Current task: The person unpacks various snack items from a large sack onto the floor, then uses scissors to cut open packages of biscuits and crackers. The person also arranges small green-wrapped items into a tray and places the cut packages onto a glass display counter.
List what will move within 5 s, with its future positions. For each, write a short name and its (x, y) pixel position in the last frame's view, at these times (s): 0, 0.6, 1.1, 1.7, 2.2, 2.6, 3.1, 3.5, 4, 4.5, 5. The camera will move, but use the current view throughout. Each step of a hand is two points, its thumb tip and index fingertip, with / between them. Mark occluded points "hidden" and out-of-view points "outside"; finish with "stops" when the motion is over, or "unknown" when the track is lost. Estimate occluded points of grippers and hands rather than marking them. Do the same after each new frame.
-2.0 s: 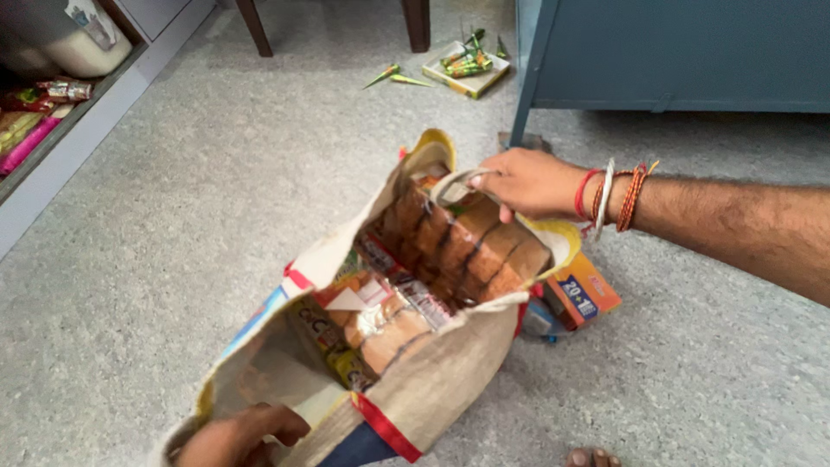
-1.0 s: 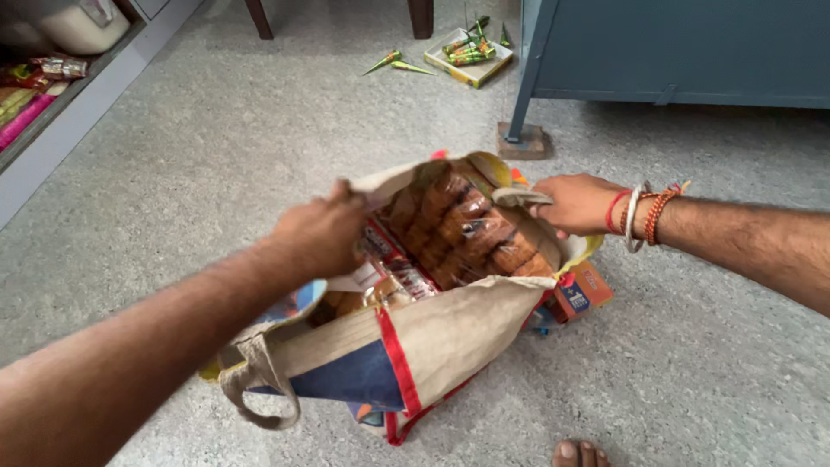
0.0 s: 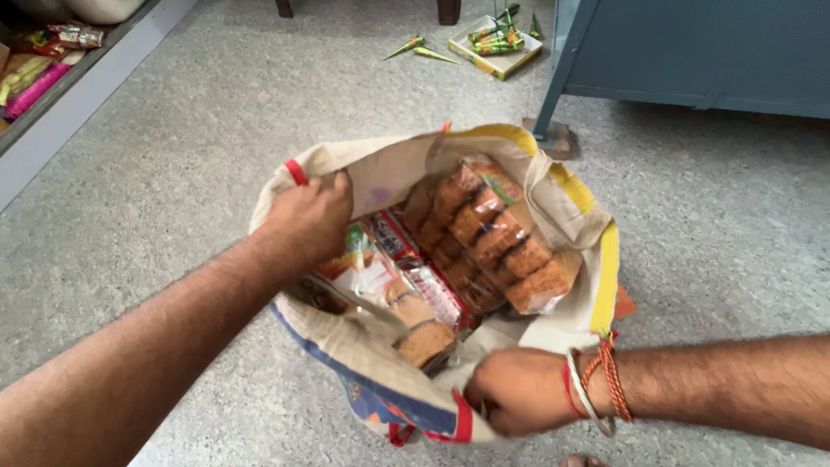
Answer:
printed canvas shopping bag: (428, 292) (417, 311) (431, 316) (409, 308) (406, 282) (400, 286) (394, 292) stops
toast packet with colourful label: (389, 296) (388, 284) (435, 237) (628, 201) (672, 234) (654, 271) (598, 205) stops
red Snacks biscuit multipack: (421, 272) (421, 272) (421, 272) (421, 272) (421, 272) (421, 272) (421, 272) (359, 244) (365, 239) (364, 244) (388, 269)
left hand: (337, 236)/(332, 190) (357, 303)/(357, 259) (413, 243)/(388, 163) (398, 197)/(389, 160) (401, 201)/(399, 174) (399, 196)/(401, 173) (373, 203)/(384, 192) (365, 218)/(359, 209) (343, 233)/(334, 219) (344, 239)/(341, 228) (351, 254)/(343, 220)
right hand: (486, 417)/(482, 410) (396, 346)/(390, 290) (417, 272)/(472, 213) (643, 208)/(672, 156) (653, 249)/(692, 194) (636, 274)/(679, 234) (423, 234)/(429, 212) (404, 287)/(424, 273) (420, 290)/(415, 247) (414, 278)/(416, 253) (405, 240)/(398, 182)

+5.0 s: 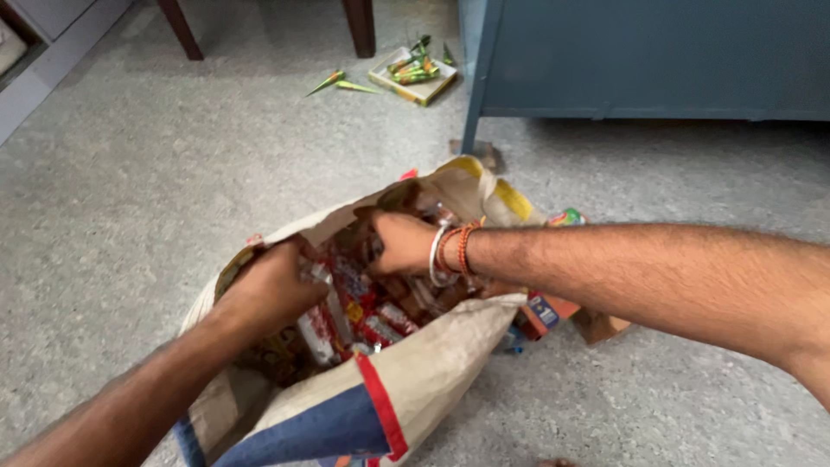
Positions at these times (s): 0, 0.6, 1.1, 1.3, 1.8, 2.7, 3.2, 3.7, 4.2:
red Snacks biscuit multipack: (357, 305) (378, 327) (545, 309) (686, 326) (754, 376) (705, 429) stops
yellow CNC biscuit multipack: (294, 330) (294, 330) (294, 330) (294, 330) (294, 330) (294, 330) (356, 335) (362, 323) (353, 320)
left hand: (320, 291)/(309, 259) (306, 264)/(266, 203) (285, 121)/(279, 125) (399, 115)/(402, 129) (630, 346)/(605, 308) (363, 335)/(378, 314) (322, 351)/(330, 310) (323, 354)/(330, 321) (339, 299)/(335, 316)
right hand: (372, 270)/(358, 214) (430, 318)/(401, 244) (535, 194)/(508, 184) (633, 156)/(596, 169) (744, 330)/(717, 317) (412, 334)/(407, 326) (418, 420)/(400, 377) (404, 362)/(390, 327) (386, 385)/(386, 332)

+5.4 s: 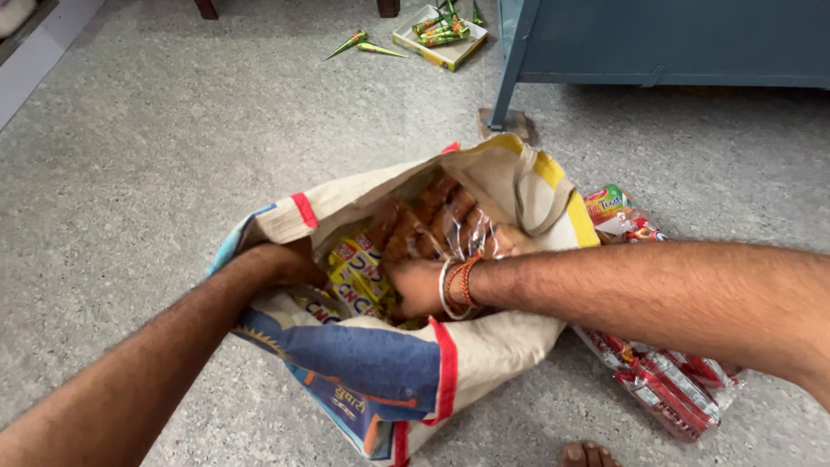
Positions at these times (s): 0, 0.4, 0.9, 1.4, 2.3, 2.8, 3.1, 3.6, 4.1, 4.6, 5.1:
printed canvas shopping bag: (402, 318) (402, 318) (402, 318) (402, 318) (402, 318) (402, 318) (402, 318) (402, 318) (361, 335) (254, 421) (254, 421)
yellow CNC biscuit multipack: (353, 279) (357, 284) (394, 313) hidden hidden (571, 135) (736, 253) (658, 309) (743, 411) stops
clear double pack of brown rusks: (441, 227) (441, 227) (441, 227) (441, 227) (441, 227) (441, 227) (441, 227) (441, 227) (441, 227) (410, 274) (388, 316)
left hand: (328, 291)/(316, 264) (329, 313)/(326, 285) (382, 332)/(374, 279) (315, 332)/(308, 262) (330, 249)/(302, 169) (348, 5)/outside (496, 174)/(450, 156) (518, 245)/(494, 209) (389, 275)/(389, 273) (379, 270)/(359, 273) (362, 303)/(352, 307)
right hand: (396, 319)/(395, 281) (385, 284)/(392, 259) (397, 275)/(373, 234) (400, 285)/(386, 223) (456, 239)/(436, 186) outside (635, 91)/(616, 122) (632, 214)/(630, 229) (500, 219)/(502, 203) (432, 284)/(462, 232) (397, 312)/(388, 292)

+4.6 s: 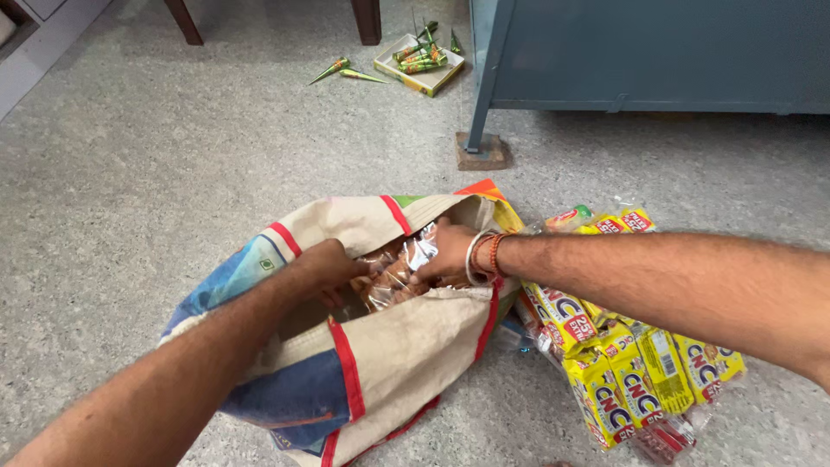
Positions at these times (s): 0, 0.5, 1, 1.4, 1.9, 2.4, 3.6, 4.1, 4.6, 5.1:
printed canvas shopping bag: (331, 331) (331, 331) (331, 331) (331, 331) (331, 331) (331, 331) (241, 341) (242, 366) (271, 380) (318, 366)
clear double pack of brown rusks: (396, 272) (365, 313) (185, 350) (269, 267) (420, 266) (434, 266) (381, 361) stops
left hand: (369, 271)/(350, 275) (352, 302)/(342, 307) (191, 276)/(169, 316) (287, 193)/(255, 222) (407, 278)/(396, 260) (413, 292)/(405, 280) (234, 454)/(249, 433) outside/(157, 413) outside/(226, 444) outside
right hand: (419, 284)/(449, 234) (383, 309)/(376, 291) (273, 289)/(268, 285) (389, 196)/(384, 198) (453, 253)/(444, 240) (463, 260)/(458, 248) (463, 288)/(431, 258) (372, 338)/(349, 301) (325, 259)/(318, 252) (348, 258)/(347, 248)

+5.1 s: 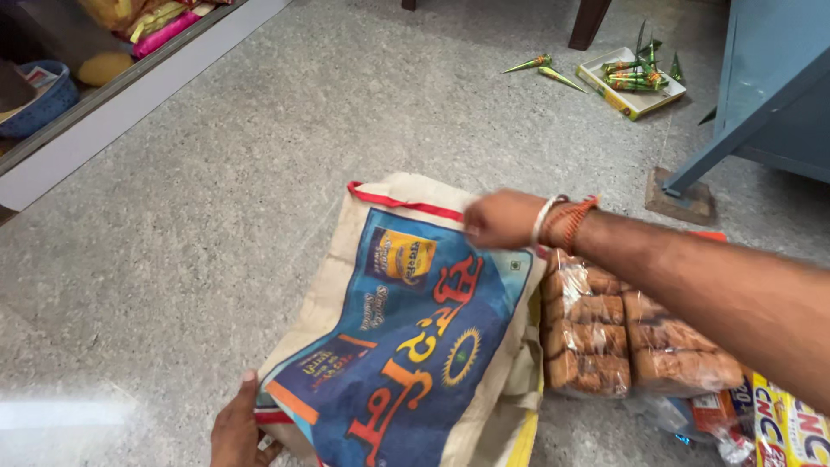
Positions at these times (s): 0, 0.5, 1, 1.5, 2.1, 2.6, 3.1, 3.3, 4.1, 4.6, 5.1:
printed canvas shopping bag: (409, 331) (352, 325) (311, 273) (386, 287) (402, 289) (383, 279) (287, 187) (249, 167) (317, 257) (337, 244) (340, 246)
left hand: (248, 380)/(269, 392) (188, 372)/(191, 361) (119, 322)/(119, 265) (271, 313)/(295, 330) (319, 303)/(348, 301) (329, 316)/(327, 301) outside outside outside/(7, 72) (330, 262)/(312, 218) (230, 268)/(189, 253)
right hand: (475, 241)/(474, 232) (421, 204)/(424, 193) (516, 102)/(496, 135) (448, 202)/(458, 198) (474, 200)/(482, 208) (457, 137)/(446, 165) outside/(509, 23) outside (471, 2)/(471, 11) (403, 262)/(405, 205) (433, 222)/(449, 183)

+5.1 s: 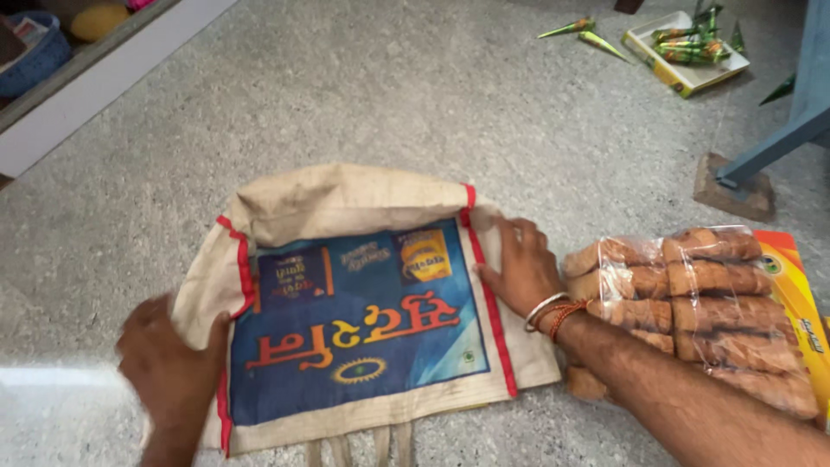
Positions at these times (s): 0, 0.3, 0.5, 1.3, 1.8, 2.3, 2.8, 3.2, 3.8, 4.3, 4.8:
printed canvas shopping bag: (363, 305) (360, 324) (334, 332) (413, 345) (390, 342) outside hidden hidden hidden hidden hidden
left hand: (226, 325)/(174, 309) (189, 341)/(170, 341) (182, 285)/(194, 263) (428, 332)/(414, 290) (308, 321)/(315, 314) (375, 22)/(384, 4) unknown
right hand: (479, 271)/(501, 221) (476, 282)/(506, 260) (467, 272)/(481, 251) (461, 319)/(487, 283) (457, 311)/(447, 286) unknown

